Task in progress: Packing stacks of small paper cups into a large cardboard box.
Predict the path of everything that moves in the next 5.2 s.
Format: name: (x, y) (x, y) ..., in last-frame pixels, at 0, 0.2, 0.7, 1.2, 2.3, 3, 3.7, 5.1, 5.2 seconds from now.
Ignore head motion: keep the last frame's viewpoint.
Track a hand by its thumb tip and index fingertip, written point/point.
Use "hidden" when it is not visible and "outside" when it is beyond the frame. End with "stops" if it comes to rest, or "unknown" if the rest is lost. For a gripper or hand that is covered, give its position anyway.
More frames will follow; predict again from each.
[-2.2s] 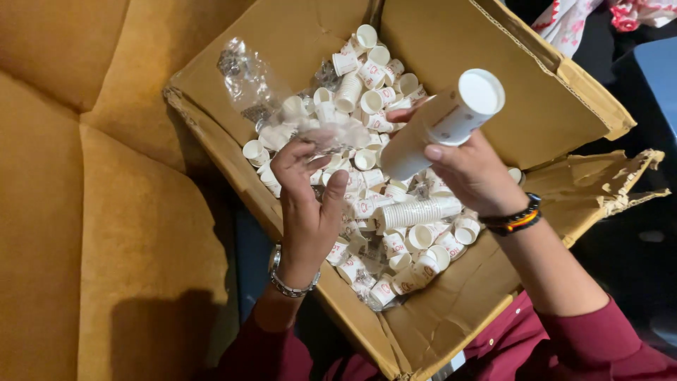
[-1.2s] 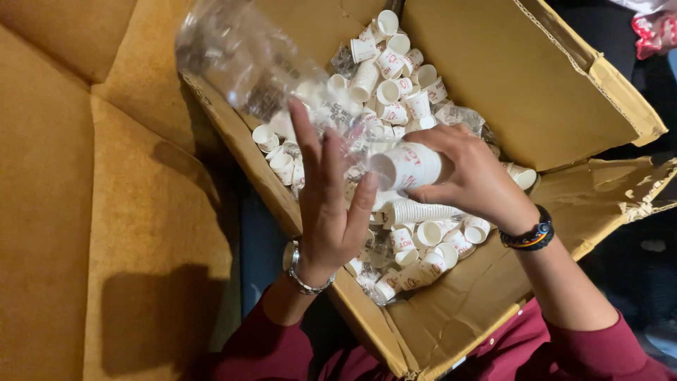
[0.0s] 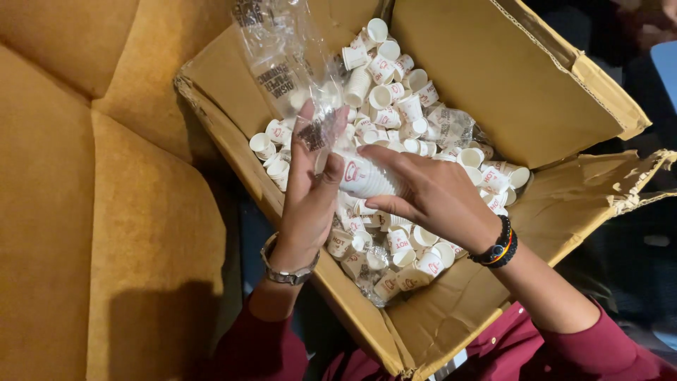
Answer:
stack of white paper cups: (362, 175) (360, 161) (370, 158) (367, 141) (368, 142) (366, 148) (357, 144) (359, 155) (358, 156)
clear printed plastic sleeve: (288, 69) (284, 67) (305, 67) (308, 80) (318, 90) (344, 131) (348, 141) (361, 157) (360, 158)
left hand: (334, 159)/(304, 104) (353, 157)/(309, 105) (362, 131)/(345, 95) (396, 155)/(374, 116) (368, 119)/(376, 106) (355, 130)/(354, 105) (382, 144)/(364, 109) (396, 188)/(394, 153) (398, 191)/(402, 171)
right hand: (368, 206)/(367, 148) (366, 194)/(372, 137) (378, 173)/(389, 137) (397, 150)/(403, 118) (392, 171)/(397, 126) (391, 164)/(393, 149) (397, 143)/(413, 142) (425, 185)/(435, 178) (425, 180)/(438, 176)

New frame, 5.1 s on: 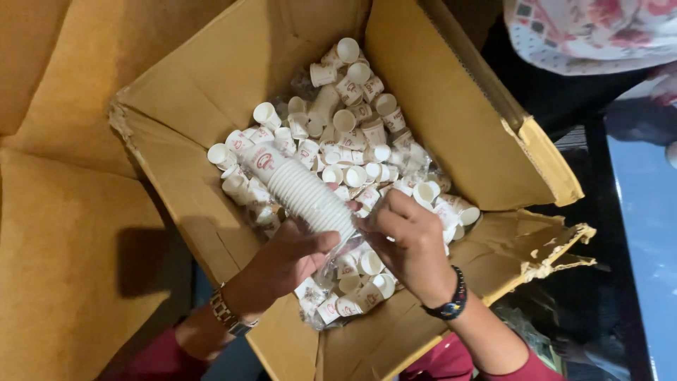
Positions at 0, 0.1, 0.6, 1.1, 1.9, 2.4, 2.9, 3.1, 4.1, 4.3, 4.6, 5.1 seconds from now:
stack of white paper cups: (300, 193) (301, 191) (289, 169) (306, 169) (339, 197) (344, 230) (327, 257) (344, 237) (363, 165) (343, 164) (341, 166) (323, 155)
clear printed plastic sleeve: (303, 195) (303, 193) (292, 172) (314, 170) (350, 194) (349, 226) (327, 257) (343, 239) (363, 165) (343, 164) (341, 166) (323, 155)
plastic-wrapped stack of paper cups: (343, 266) (343, 266) (343, 266) (343, 266) (343, 266) (343, 266) (343, 266) (343, 266) (343, 266) (343, 266) (341, 251) (337, 226)
left hand: (329, 235)/(341, 193) (334, 236)/(346, 213) (289, 196)/(305, 183) (287, 217)/(307, 205) (314, 237)/(305, 195) (331, 257)/(325, 220) (324, 237)/(316, 224) (318, 203)/(314, 209) (332, 243)/(331, 192) (323, 224)/(321, 184) (315, 235)/(325, 193) (301, 221)/(311, 176)
right hand: (363, 233)/(371, 229) (367, 227)/(378, 226) (297, 250)/(311, 224) (340, 228)/(347, 245) (339, 233)/(344, 206) (343, 221)/(355, 218) (333, 232)/(339, 214) (324, 241)/(332, 208) (313, 260)/(329, 196) (360, 256)/(357, 206) (358, 269)/(329, 245) (351, 236)/(357, 217)

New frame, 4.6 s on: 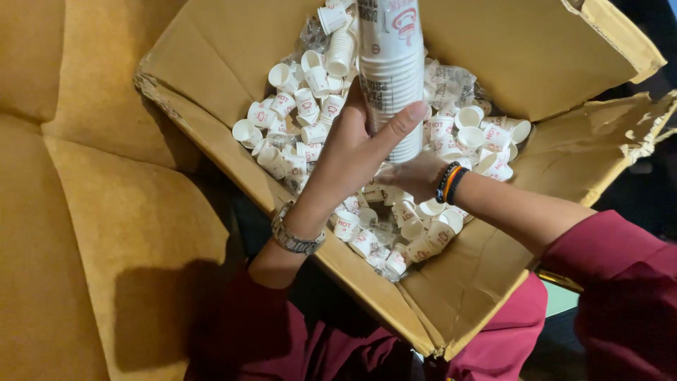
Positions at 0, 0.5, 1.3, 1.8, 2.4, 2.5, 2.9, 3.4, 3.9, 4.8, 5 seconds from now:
stack of white paper cups: (392, 72) (373, 63) (372, 55) (432, 122) (676, 192) outside outside outside outside hidden hidden
clear printed plastic sleeve: (392, 72) (373, 63) (372, 55) (432, 122) (676, 192) outside outside outside outside hidden hidden
plastic-wrapped stack of paper cups: (417, 156) (414, 125) (478, 55) (522, 130) outside outside outside outside outside hidden hidden
left hand: (417, 111)/(403, 80) (401, 98)/(387, 63) (387, 86)/(373, 57) (441, 176)/(402, 188) (666, 241)/outside outside outside outside (659, 246)/(657, 227) (394, 102)/(394, 91) (380, 103)/(380, 90)
right hand: (414, 196)/(379, 180) (423, 139)/(423, 120) (489, 90)/(476, 42) (461, 183)/(464, 117) (624, 239)/outside outside outside outside outside (392, 210)/(383, 200) (378, 194)/(370, 180)

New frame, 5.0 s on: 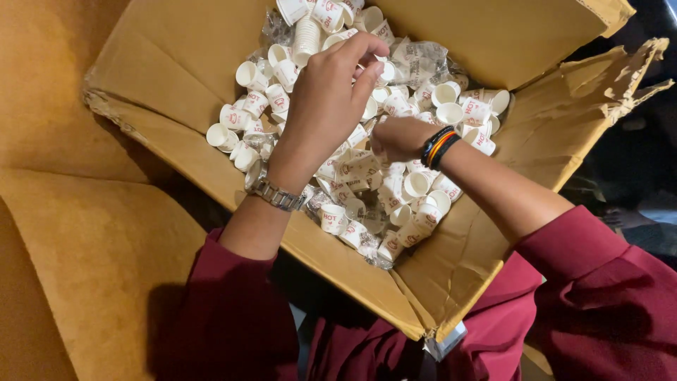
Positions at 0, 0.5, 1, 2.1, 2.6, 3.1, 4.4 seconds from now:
short stack of white paper cups: hidden (368, 65) (346, 28) (343, 30) (312, 12) (295, 2) (322, 1)
left hand: (381, 64)/(380, 50) (387, 70)/(365, 46) (383, 61)/(356, 15) (351, 38)/(332, 19) (337, 8)/(293, 0) (325, 4)/outside (338, 16)/outside
right hand: (389, 167)/(380, 153) (400, 68)/(395, 42) (369, 96)/(367, 86) (378, 170)/(366, 155) (368, 41)/(360, 2) (357, 114)/(349, 96) outside

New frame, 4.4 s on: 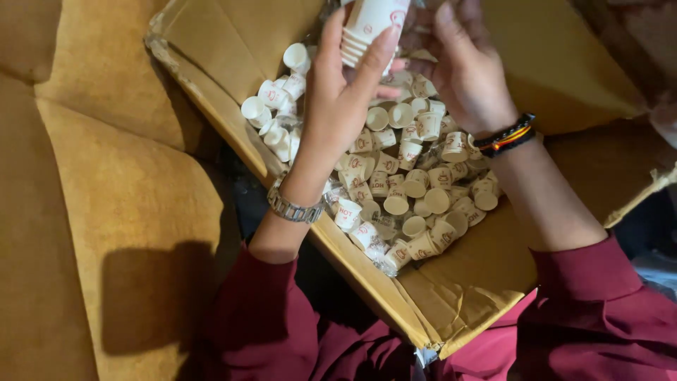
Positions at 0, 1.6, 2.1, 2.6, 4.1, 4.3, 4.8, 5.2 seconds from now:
short stack of white paper cups: (372, 30) (260, 57) (312, 38) (309, 20) (352, 64) (366, 56) (382, 65) (361, 19)
white paper cup with red print: hidden outside outside outside (387, 24) (387, 32) (391, 53) hidden
left hand: (390, 44)/(375, 0) (279, 63)/(237, 45) (328, 60)/(292, 29) (335, 50)/outside (382, 115)/(338, 12) (394, 109)/(345, 18) (403, 88)/(373, 42) (366, 23)/(362, 11)
right hand: (438, 26)/(421, 1) (454, 12)/outside unknown

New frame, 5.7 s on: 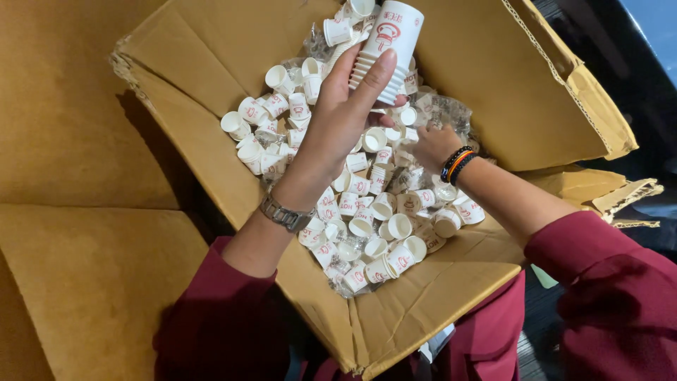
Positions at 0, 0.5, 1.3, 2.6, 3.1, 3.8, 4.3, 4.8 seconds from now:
short stack of white paper cups: (386, 53) (407, 75) (402, 76) (406, 84) (411, 88) (407, 83) (412, 105) (395, 85)
white paper cup with red print: hidden hidden hidden hidden hidden (438, 91) (458, 81) (415, 64)
left hand: (385, 59)/(391, 53) (412, 87)/(403, 62) (414, 93)/(399, 58) (420, 107)/(400, 63) (422, 102)/(412, 63) (420, 106)/(407, 62) (426, 132)/(424, 76) (410, 91)/(396, 66)
right hand: (417, 156)/(411, 153) (435, 97)/(428, 79) (438, 121)/(431, 112) (457, 59)/(446, 40) (451, 225)/(418, 207) (446, 90)/(428, 85) (477, 59)/(452, 51) (437, 51)/(410, 57)

